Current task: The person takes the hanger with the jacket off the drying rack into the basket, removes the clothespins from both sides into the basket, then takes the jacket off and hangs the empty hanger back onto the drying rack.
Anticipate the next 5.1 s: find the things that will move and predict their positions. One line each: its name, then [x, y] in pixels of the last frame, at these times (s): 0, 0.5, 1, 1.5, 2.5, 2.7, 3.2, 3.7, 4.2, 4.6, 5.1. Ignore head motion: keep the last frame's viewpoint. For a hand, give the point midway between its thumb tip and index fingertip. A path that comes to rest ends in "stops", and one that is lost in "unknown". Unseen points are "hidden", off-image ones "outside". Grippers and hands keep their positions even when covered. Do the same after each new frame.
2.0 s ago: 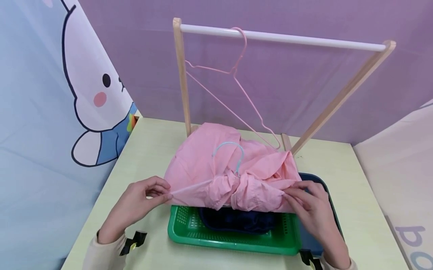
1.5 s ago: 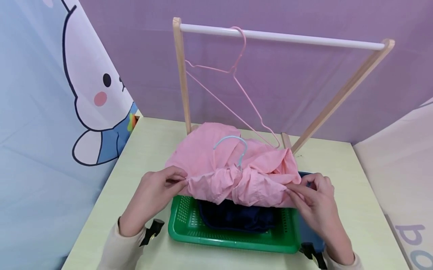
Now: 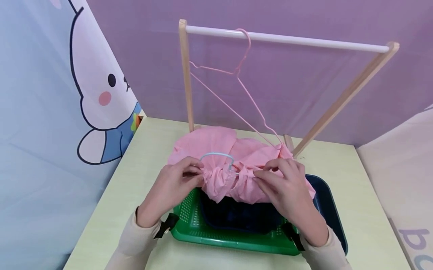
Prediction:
pink jacket: [235, 165] [232, 156] [235, 156] [238, 157] [239, 167] [243, 164] [246, 165] [242, 170] [241, 174] stops
light blue wire hanger: [230, 171] [217, 167] [212, 165] [215, 167] [262, 167] [279, 169] [315, 172] [357, 176] [371, 168] [370, 162] [354, 144]
left hand: [202, 173] [187, 169] [179, 167] [182, 168] [226, 175] [239, 178] [243, 185] [221, 202] [189, 190] [178, 190] [176, 195]
right hand: [254, 178] [281, 183] [303, 189] [303, 193] [272, 170] [284, 173] [327, 175] [379, 170] [399, 166] [397, 160] [379, 140]

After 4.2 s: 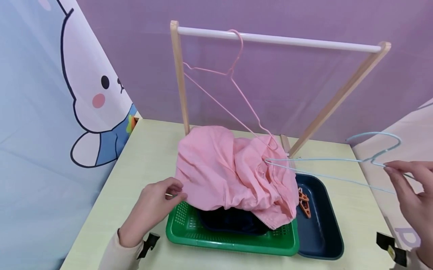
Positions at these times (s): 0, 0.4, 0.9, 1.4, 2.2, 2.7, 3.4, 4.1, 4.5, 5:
pink jacket: [237, 174] [237, 174] [237, 174] [237, 174] [237, 174] [237, 174] [237, 174] [237, 174] [233, 179] [227, 180]
light blue wire hanger: [365, 167] [364, 162] [348, 143] [329, 101] [313, 90] [306, 93] [299, 95] stops
left hand: [184, 192] [173, 192] [172, 197] stops
right hand: [392, 165] [390, 159] [372, 140] [352, 99] [328, 85] [323, 95] [287, 167] [283, 172] [273, 177] [239, 190]

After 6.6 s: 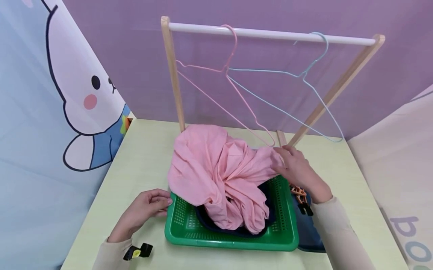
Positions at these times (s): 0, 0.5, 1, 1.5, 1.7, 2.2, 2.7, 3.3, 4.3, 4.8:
pink jacket: [224, 175] [224, 176] [222, 176] [223, 176] [224, 176] [224, 176] [222, 179] [221, 180] [219, 180] [233, 180]
right hand: [271, 159] [273, 157] [269, 166] [262, 195] [262, 203] [262, 199] [212, 147] [183, 136] [230, 170] [258, 217]

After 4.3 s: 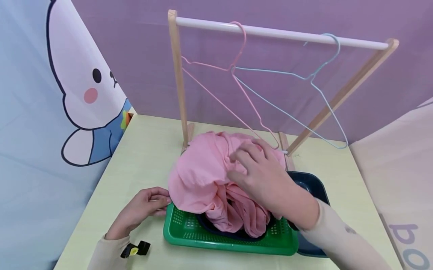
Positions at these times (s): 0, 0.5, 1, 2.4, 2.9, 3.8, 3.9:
pink jacket: [222, 181] [235, 181] [236, 182] [231, 181] stops
right hand: [234, 172] [260, 221] [262, 221] [239, 151] [250, 181] [230, 225] [227, 223]

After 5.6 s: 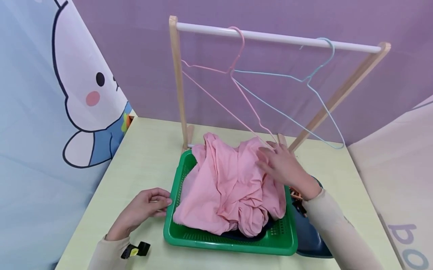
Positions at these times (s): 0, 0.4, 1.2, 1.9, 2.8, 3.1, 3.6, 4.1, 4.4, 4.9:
right hand: [256, 157] [259, 153] [265, 182] [245, 214] [226, 195] [225, 194] [235, 179] [214, 149] [207, 150] [220, 158]

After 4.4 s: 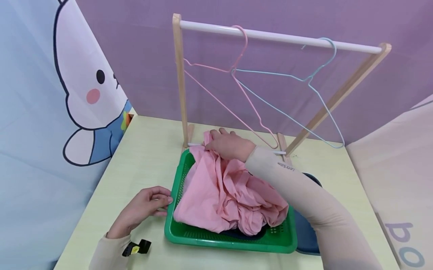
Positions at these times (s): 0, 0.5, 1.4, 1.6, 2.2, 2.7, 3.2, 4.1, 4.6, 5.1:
right hand: [208, 148] [221, 156] [237, 222] [242, 199] [250, 154] [259, 158] [276, 185] [238, 156] [224, 152] [228, 152]

